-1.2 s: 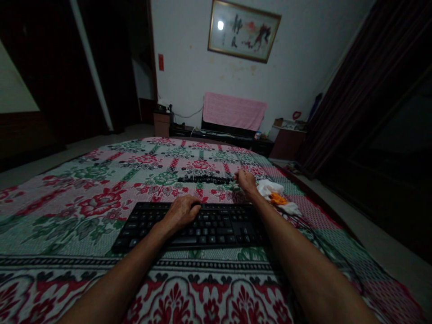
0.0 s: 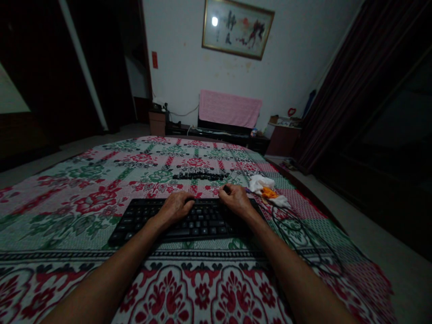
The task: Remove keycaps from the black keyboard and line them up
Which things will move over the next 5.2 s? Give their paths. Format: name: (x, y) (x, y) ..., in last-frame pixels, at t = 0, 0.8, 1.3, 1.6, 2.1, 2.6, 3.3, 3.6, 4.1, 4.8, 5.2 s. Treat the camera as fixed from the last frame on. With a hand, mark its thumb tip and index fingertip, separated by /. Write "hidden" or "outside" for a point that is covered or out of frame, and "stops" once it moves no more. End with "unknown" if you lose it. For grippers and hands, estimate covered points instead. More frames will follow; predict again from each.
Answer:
small keycap puller tool: (226, 190) (227, 192) (226, 198) (225, 201) (223, 202) (225, 201) (229, 200) (223, 199) (223, 188) (227, 194) (226, 193)
right hand: (221, 190)/(219, 195) (222, 191)/(223, 199) (222, 195)/(219, 198) (221, 199)/(217, 199) (220, 199)/(217, 199) (221, 199)/(217, 200) (224, 197)/(220, 200) (220, 196)/(217, 199) (219, 189)/(218, 195) (219, 198)/(218, 197) (220, 194)/(219, 197)

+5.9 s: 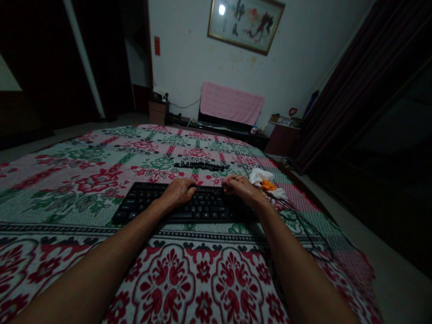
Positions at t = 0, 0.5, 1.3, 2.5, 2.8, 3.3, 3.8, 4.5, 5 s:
small keycap puller tool: (228, 183) (227, 185) (227, 181) (228, 182) (226, 183) (224, 179) (222, 177) (225, 181) (223, 175)
left hand: (195, 188)/(197, 188) (195, 188)/(198, 188) (195, 188)/(197, 188) (195, 188)/(197, 187) (195, 188)/(198, 188) (195, 188)/(198, 188) (195, 188)/(198, 187) (196, 189)/(201, 188) (197, 186)/(201, 179)
right hand: (226, 184)/(224, 183) (224, 183)/(223, 187) (221, 185)/(222, 188) (225, 186)/(224, 187) (219, 188)/(219, 188) (219, 184)/(219, 186) (217, 183)/(217, 186) (221, 182)/(219, 183) (222, 171)/(222, 174)

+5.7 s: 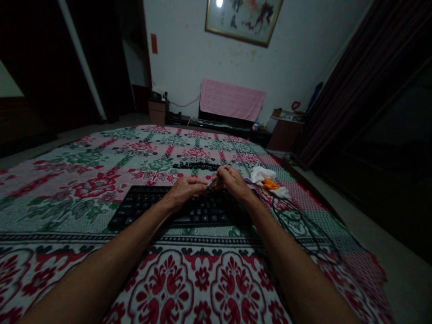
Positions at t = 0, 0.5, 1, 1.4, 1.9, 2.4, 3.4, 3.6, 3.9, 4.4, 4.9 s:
small keycap puller tool: (215, 178) (219, 175) (218, 182) (237, 168) (235, 167) (233, 167) (239, 162) (242, 170) (239, 178) (239, 183) (234, 186)
black keycap: (209, 188) (205, 179) (205, 183) (230, 170) stops
left hand: (208, 188)/(208, 185) (206, 181)/(204, 176) (204, 184)/(205, 179) (196, 189)/(199, 181) (197, 191)/(199, 185) (197, 192)/(200, 185) (197, 192)/(199, 186) stops
right hand: (218, 168)/(218, 172) (223, 172)/(221, 169) (208, 189)/(207, 185) (229, 171)/(230, 168) (234, 171)/(232, 168) (232, 171)/(230, 167) (243, 157)/(237, 161) (245, 159)/(240, 165) (236, 173)/(236, 179) (233, 187)/(231, 185) (229, 191)/(227, 193)

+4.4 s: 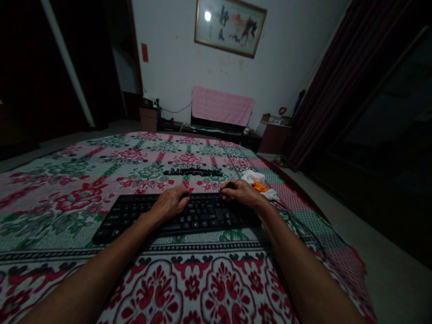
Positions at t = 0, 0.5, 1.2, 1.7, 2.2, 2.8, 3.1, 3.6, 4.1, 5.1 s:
black keyboard: (178, 214) (178, 214) (178, 214) (177, 214) (169, 212) stops
small keycap puller tool: (228, 187) (224, 190) (222, 187) (222, 186) (215, 183) (213, 187) (216, 186) (206, 185) (215, 185) (211, 182)
left hand: (188, 198)/(190, 194) (188, 198)/(190, 194) (205, 212)/(199, 193) (198, 237)/(202, 194) (206, 229)/(200, 191) (205, 232)/(200, 193) unknown
right hand: (222, 191)/(221, 190) (219, 196)/(218, 198) (216, 185)/(218, 196) (215, 184)/(216, 193) (207, 182)/(209, 185) (208, 186)/(208, 191) (211, 186)/(209, 191) (204, 188)/(203, 190) (212, 183)/(211, 187) (205, 183)/(205, 188)

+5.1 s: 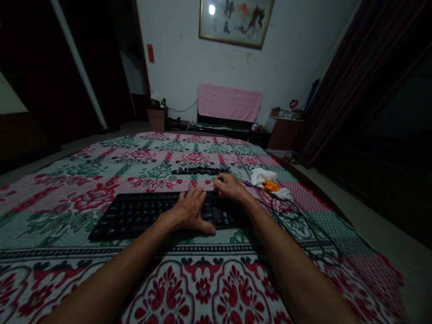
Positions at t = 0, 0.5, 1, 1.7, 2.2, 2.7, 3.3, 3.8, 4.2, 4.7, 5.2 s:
small keycap puller tool: (219, 181) (224, 178) (215, 184) (216, 179) (210, 182) (209, 183) (236, 170) (239, 165) (236, 165) (239, 166) (252, 169)
black keycap: hidden hidden (211, 197) (207, 192) (203, 190) (200, 188) (230, 173) (234, 173) stops
left hand: (214, 232)/(208, 192) (214, 222)/(207, 191) (208, 201)/(214, 199) (204, 195)/(208, 194) (200, 193)/(207, 187) (199, 190)/(203, 185) (195, 190)/(199, 187) (196, 195)/(199, 191) (196, 195)/(199, 191) (196, 195)/(199, 191) (205, 203)/(202, 191)
right hand: (212, 182)/(213, 187) (220, 177)/(220, 181) (215, 179)/(213, 183) (211, 179)/(210, 180) (206, 192)/(200, 191) (202, 188)/(203, 190) (229, 174)/(229, 174) (236, 170)/(239, 169) (235, 173)/(238, 172) (235, 171)/(237, 170) (246, 169)/(245, 174)

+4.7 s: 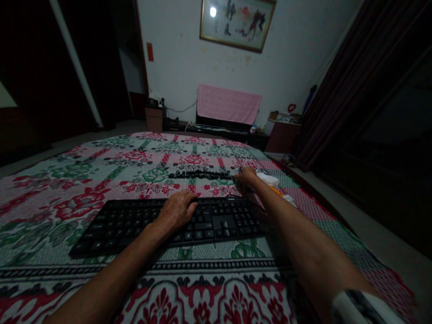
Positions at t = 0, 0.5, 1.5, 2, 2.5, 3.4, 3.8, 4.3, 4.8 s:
small keycap puller tool: (240, 171) (254, 175) (256, 179) (230, 193) (228, 194) (236, 187) (226, 189) (223, 194) (221, 195)
left hand: (195, 203)/(198, 197) (204, 212)/(201, 198) (208, 227)/(202, 198) (208, 228)/(203, 199) (209, 228)/(202, 198) (209, 246)/(206, 200) (207, 211)/(216, 197) (211, 210)/(208, 212) (208, 213)/(199, 213)
right hand: (236, 176)/(238, 175) (248, 174)/(246, 180) (247, 177)/(244, 182) (225, 200)/(222, 202) (223, 201)/(222, 204) (230, 186)/(226, 198) (220, 187)/(214, 200) (216, 192)/(210, 201) (214, 193)/(210, 205)

